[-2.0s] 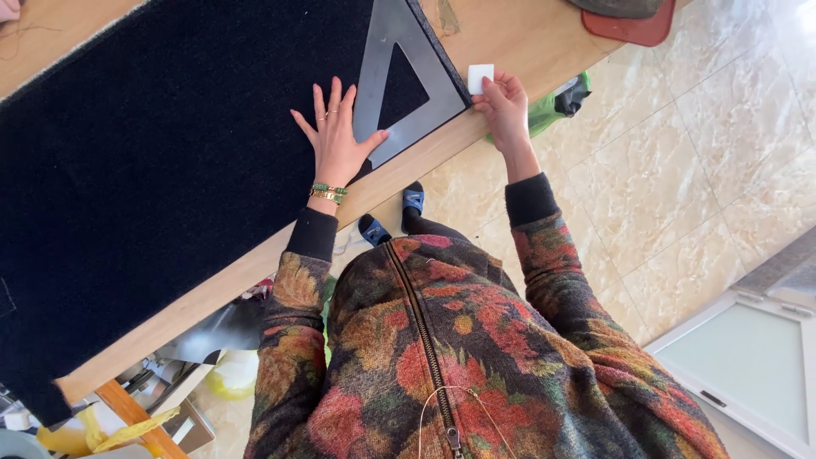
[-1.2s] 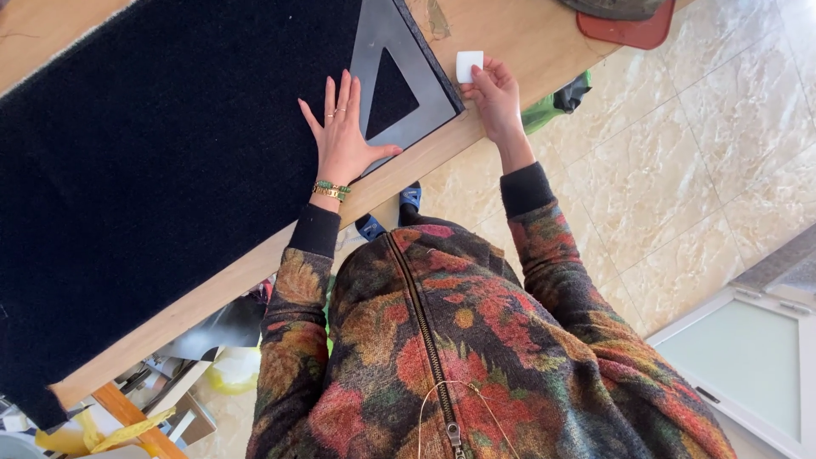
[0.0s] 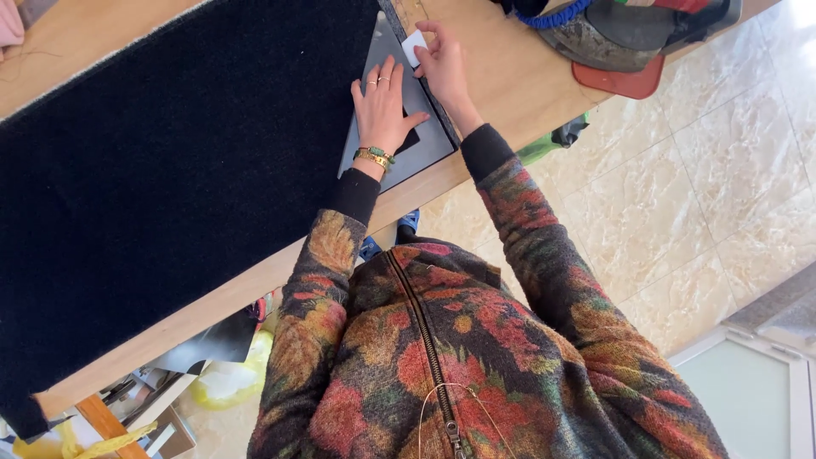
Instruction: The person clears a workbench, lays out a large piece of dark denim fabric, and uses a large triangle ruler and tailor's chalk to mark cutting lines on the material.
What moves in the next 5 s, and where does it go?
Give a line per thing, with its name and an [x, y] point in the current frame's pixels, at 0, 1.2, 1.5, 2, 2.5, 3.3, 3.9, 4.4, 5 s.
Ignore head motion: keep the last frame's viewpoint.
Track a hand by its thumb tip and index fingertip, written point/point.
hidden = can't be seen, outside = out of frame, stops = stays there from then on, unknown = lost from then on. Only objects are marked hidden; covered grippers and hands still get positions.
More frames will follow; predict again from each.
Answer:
translucent triangle ruler: [393, 112] [397, 104] [389, 118] [414, 70] outside outside outside outside outside
white tailor's chalk: [414, 48] [461, 170] [421, 191] [510, 107] outside outside outside outside outside
left hand: [428, 113]/[399, 63] [401, 93]/[371, 69] [377, 105]/[349, 101] [378, 57]/[391, 75] outside outside outside outside outside
right hand: [419, 44]/[415, 25] [466, 170]/[465, 158] [426, 190]/[423, 182] [514, 101]/[517, 98] outside outside outside outside outside

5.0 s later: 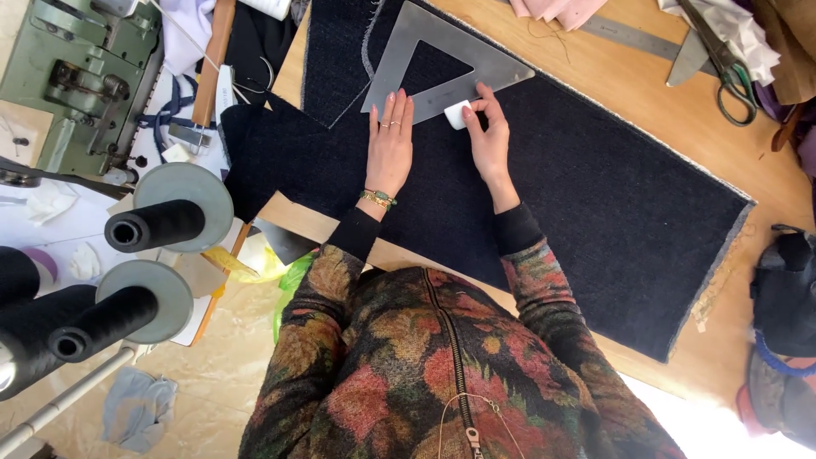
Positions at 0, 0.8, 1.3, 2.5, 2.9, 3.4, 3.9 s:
white tailor's chalk: [458, 115] [451, 106] [450, 109] [443, 88] [381, 63] [367, 80] outside
left hand: [402, 132]/[411, 96] [408, 133]/[415, 95] [406, 130]/[415, 95] [413, 111]/[412, 91] [421, 119]/[416, 93] [422, 120]/[420, 90] [442, 113]/[419, 86]
right hand: [465, 106]/[464, 109] [458, 97]/[459, 104] [457, 101]/[457, 108] [451, 83]/[450, 87] [371, 55]/[374, 59] [353, 77]/[359, 81] [390, 10]/[399, 8]

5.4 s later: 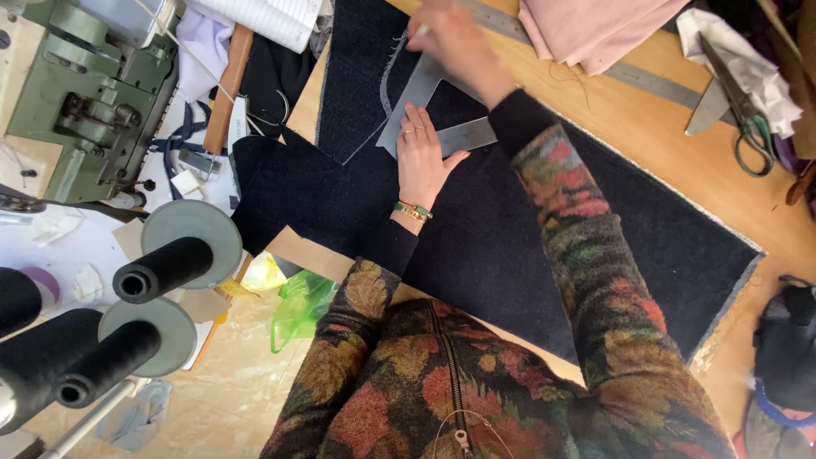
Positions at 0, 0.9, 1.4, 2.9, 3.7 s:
translucent triangle ruler: [446, 99] [446, 99] [446, 99] [453, 110] [559, 236]
white tailor's chalk: [422, 29] [417, 44] [417, 100] [488, 136] [575, 264]
left hand: [469, 149]/[418, 105] [468, 151]/[418, 105] [464, 150]/[417, 107] [461, 159]/[434, 134] [509, 282]/[520, 236]
right hand: [409, 45]/[414, 37] [405, 58]/[410, 51] [410, 88]/[413, 90] [475, 118]/[485, 129] [588, 247]/[582, 251]

